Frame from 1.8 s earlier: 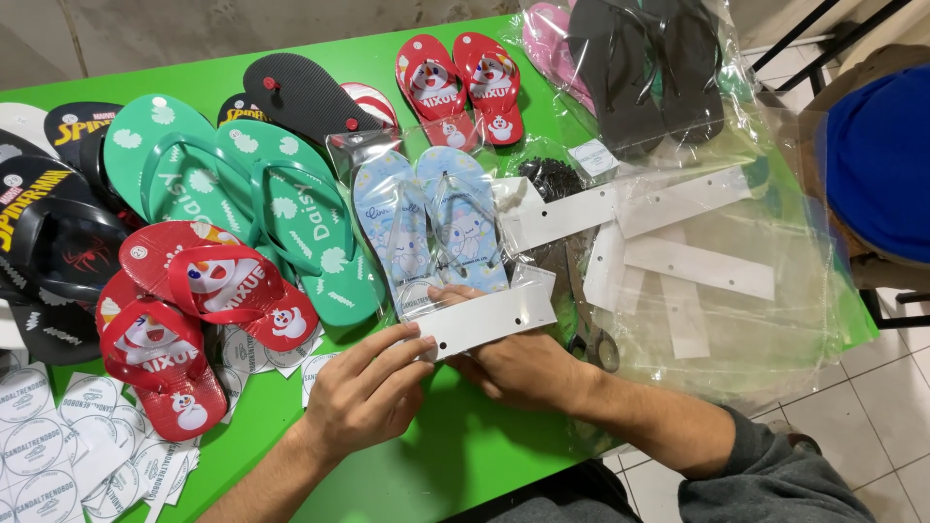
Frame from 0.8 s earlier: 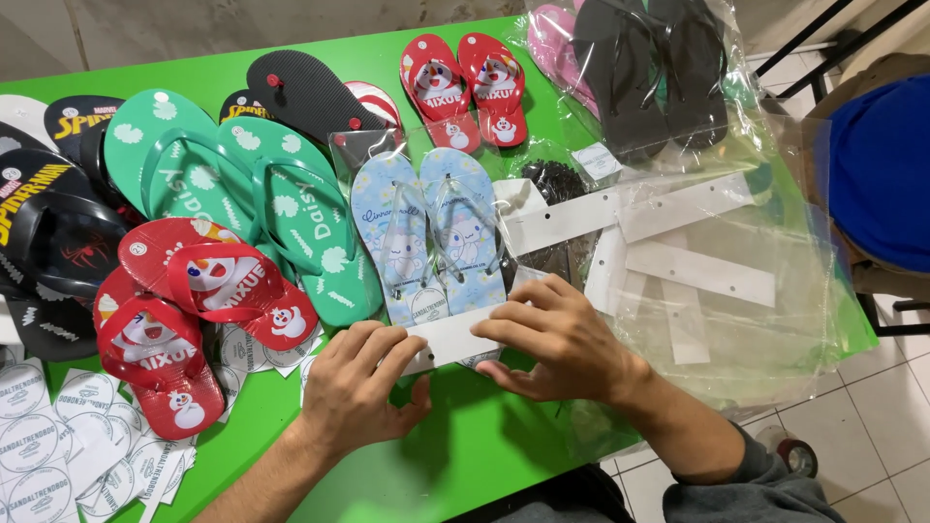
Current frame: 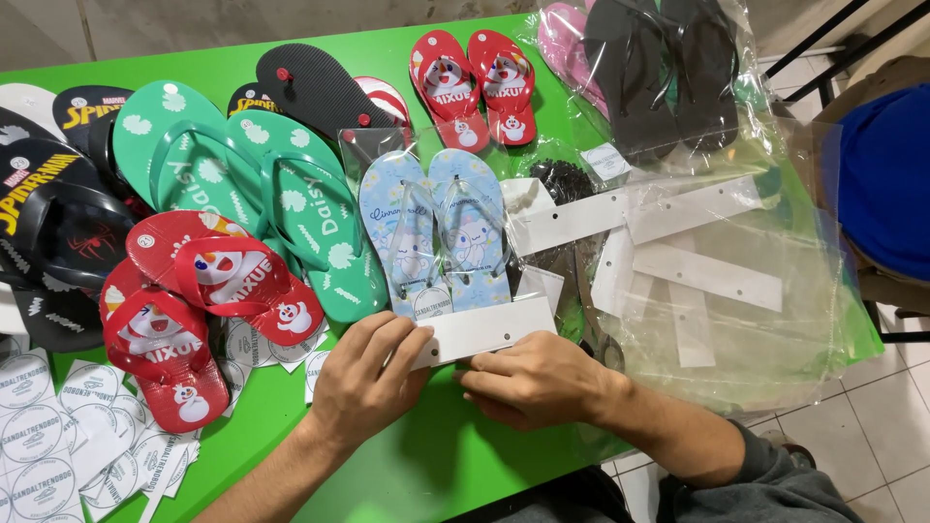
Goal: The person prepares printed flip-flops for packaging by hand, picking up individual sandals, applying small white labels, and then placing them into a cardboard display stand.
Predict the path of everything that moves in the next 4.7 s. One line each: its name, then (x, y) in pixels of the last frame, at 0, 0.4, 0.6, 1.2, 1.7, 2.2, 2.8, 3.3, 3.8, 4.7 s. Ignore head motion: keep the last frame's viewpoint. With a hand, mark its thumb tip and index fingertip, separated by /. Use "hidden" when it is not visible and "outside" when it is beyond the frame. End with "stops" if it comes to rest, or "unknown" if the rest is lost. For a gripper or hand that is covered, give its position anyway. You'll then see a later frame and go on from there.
left hand: (425, 347)/(425, 331) (419, 355)/(418, 348) (418, 355)/(419, 348) (412, 337)/(390, 314) (410, 340)/(384, 312) (422, 353)/(386, 309) (411, 357)/(404, 328) (413, 354)/(403, 327) (403, 352)/(402, 327) (403, 355)/(402, 324)
right hand: (471, 390)/(475, 383) (455, 394)/(466, 380) (453, 396)/(458, 379) (523, 301)/(552, 324) (524, 290)/(554, 300) (517, 290)/(555, 282) (507, 340)/(495, 305) (486, 316)/(490, 321) (497, 322)/(502, 343) (462, 420)/(459, 401)

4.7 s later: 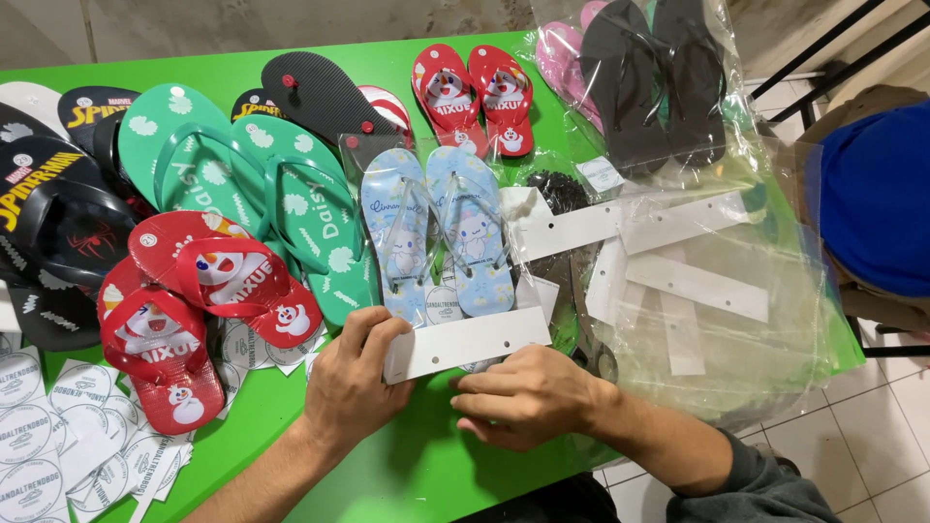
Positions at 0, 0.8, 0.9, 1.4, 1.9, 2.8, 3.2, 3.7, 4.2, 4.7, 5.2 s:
white label with round logo: (442, 305) (439, 306) (440, 305) (445, 299) (483, 286) (485, 284) (487, 286) (479, 284) (481, 268) (484, 279) (491, 290)
left hand: (401, 358)/(401, 327) (406, 355)/(399, 325) (405, 357)/(400, 325) (404, 355)/(396, 324) (402, 359)/(397, 324) (426, 381)/(397, 321) (411, 349)/(386, 317) (394, 347)/(363, 316) (385, 342)/(337, 314) (408, 351)/(393, 359) (410, 363)/(384, 331)
right hand: (460, 422)/(457, 403) (444, 414)/(464, 358) (446, 411)/(457, 343) (439, 413)/(458, 329) (447, 410)/(470, 314) (485, 364)/(526, 375) (517, 306)/(536, 295) (518, 330)/(532, 269) (528, 313)/(541, 248) (512, 325)/(497, 281) (495, 355)/(494, 298)

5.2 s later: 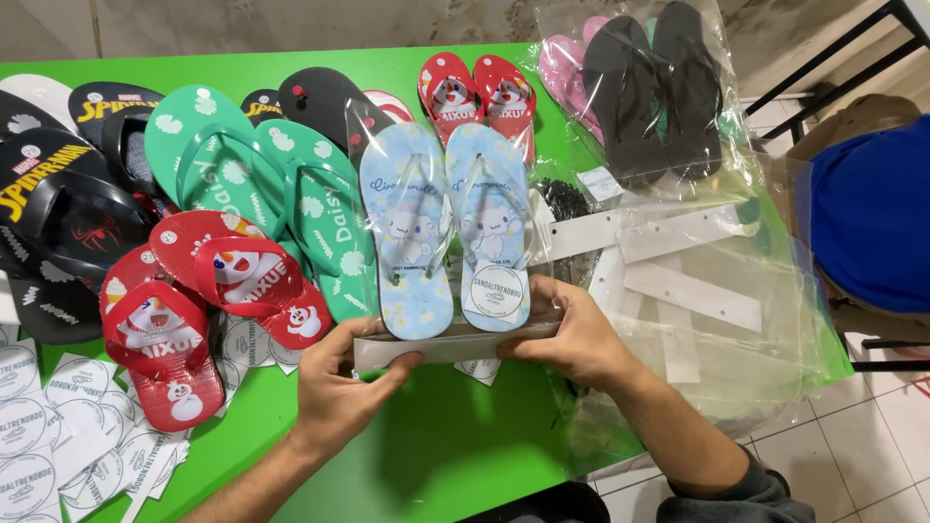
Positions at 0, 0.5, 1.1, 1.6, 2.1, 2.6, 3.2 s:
clear bag of light blue flip-flops with white header: (448, 232) (440, 240) (437, 234) (437, 237) (426, 250) (421, 246) (504, 197)
white label with round logo: (496, 291) (491, 283) (494, 279) (492, 276) (477, 283) (473, 279) (563, 242)
left hand: (413, 361)/(388, 329) (410, 362)/(353, 313) (398, 359)/(345, 329) (397, 342)/(381, 325) (363, 315)/(373, 327) (363, 319)/(374, 330) (451, 272)/(463, 277)
right hand: (497, 354)/(497, 299) (499, 342)/(503, 285) (505, 336)/(515, 286) (508, 324)/(523, 303) (510, 315)/(517, 297) (530, 305)/(534, 286) (567, 246)/(558, 230)

